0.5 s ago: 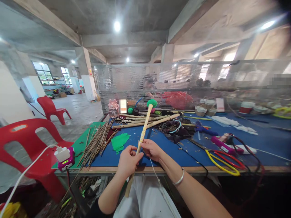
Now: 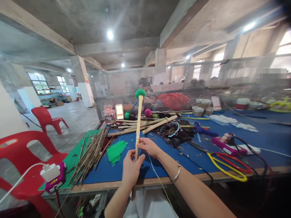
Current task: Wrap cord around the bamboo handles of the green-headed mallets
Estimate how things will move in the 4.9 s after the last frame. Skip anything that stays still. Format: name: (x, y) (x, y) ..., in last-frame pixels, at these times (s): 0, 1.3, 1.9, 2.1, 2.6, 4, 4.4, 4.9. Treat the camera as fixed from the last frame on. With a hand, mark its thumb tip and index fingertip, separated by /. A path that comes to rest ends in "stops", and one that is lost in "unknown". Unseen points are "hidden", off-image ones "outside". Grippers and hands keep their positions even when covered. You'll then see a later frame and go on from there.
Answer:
green-headed bamboo mallet: (138, 138) (139, 145) (140, 145) (140, 144) (140, 138) stops
thin pale yellow cord: (157, 175) (161, 182) (160, 178) (159, 178) (154, 162) (154, 157) (155, 158) (155, 161)
pile of thin brown sticks: (91, 154) (91, 154) (91, 154) (91, 154) (91, 154) (91, 154) (91, 154) (94, 148)
left hand: (141, 152)/(138, 151) (141, 155)/(140, 157) (144, 151)/(142, 155) (143, 152)/(143, 157) (145, 140)/(140, 147) (145, 139)/(143, 146) (146, 142)/(143, 151) (100, 156)/(98, 147)
right hand: (136, 144)/(137, 145) (136, 148)/(140, 149) (140, 145)/(143, 146) (139, 146)/(139, 147) (137, 138)/(141, 141) (141, 136)/(141, 139) stops

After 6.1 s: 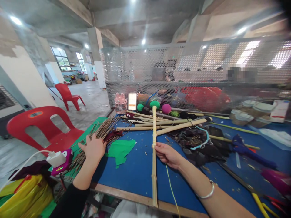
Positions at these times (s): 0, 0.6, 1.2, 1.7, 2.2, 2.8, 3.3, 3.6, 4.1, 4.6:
left hand: (106, 141)/(104, 143) (165, 159)/(154, 163) (162, 157)/(155, 160) (161, 157)/(157, 160) (162, 157)/(158, 162) (161, 156)/(162, 160) (161, 157)/(160, 161) (161, 155)/(160, 160) (160, 155)/(161, 159) (160, 155)/(162, 159)

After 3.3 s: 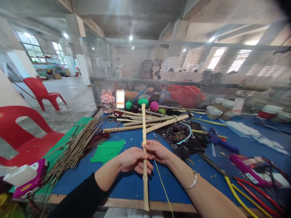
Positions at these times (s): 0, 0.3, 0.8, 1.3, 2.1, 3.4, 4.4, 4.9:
left hand: (151, 156)/(150, 160) (151, 154)/(150, 159) (150, 154)/(151, 158) (151, 154)/(152, 158) (142, 140)/(140, 148) (154, 157)/(146, 164) (151, 153)/(145, 162) (152, 157)/(145, 165)

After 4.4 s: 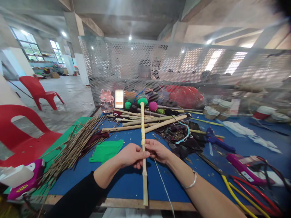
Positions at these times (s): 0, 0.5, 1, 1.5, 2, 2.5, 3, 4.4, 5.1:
thin pale yellow cord: (162, 182) (163, 182) (162, 181) (162, 183) (163, 188) (164, 189) (164, 190) (163, 184) (162, 185)
left hand: (150, 153)/(144, 161) (151, 156)/(144, 165) (149, 155)/(141, 164) (149, 156)/(139, 163) (144, 175)/(150, 183) (148, 188)/(151, 192) (150, 158)/(144, 159) (148, 157)/(147, 159) (150, 159)/(142, 164)

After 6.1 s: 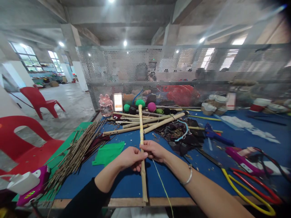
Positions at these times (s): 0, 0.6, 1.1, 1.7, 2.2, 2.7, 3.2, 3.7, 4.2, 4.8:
green-headed bamboo mallet: (142, 145) (142, 145) (141, 146) (142, 146) (141, 146) (142, 146) (141, 146) (141, 147) (139, 146) (139, 151)
thin pale yellow cord: (161, 181) (160, 180) (160, 181) (160, 181) (157, 180) (156, 181) (153, 181) (152, 182) (150, 187) (148, 191)
left hand: (148, 154)/(144, 162) (147, 154)/(141, 161) (148, 156)/(143, 164) (148, 155)/(144, 162) (146, 152)/(143, 159) (147, 153)/(143, 162) (147, 153)/(142, 161) (146, 155)/(139, 161) (145, 161)/(137, 165) (143, 172)/(138, 176)
right hand: (141, 146)/(142, 149) (141, 146)/(141, 148) (141, 147)/(141, 148) (142, 145)/(143, 148) (142, 146)/(142, 148) (142, 145)/(141, 147) (142, 146)/(142, 148) (141, 149)/(141, 150) (137, 149)/(141, 150) (137, 154)/(140, 156)

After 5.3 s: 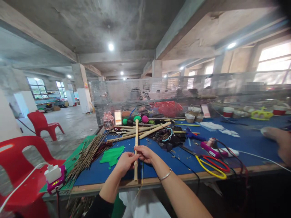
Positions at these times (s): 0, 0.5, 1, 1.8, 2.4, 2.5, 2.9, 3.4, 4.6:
left hand: (139, 154)/(136, 159) (135, 154)/(136, 158) (135, 154)/(136, 156) (136, 156)/(138, 158) (137, 157)/(140, 159) (138, 158)/(140, 160) (136, 159)/(140, 159) (138, 160)/(141, 160) (139, 159)/(136, 161)

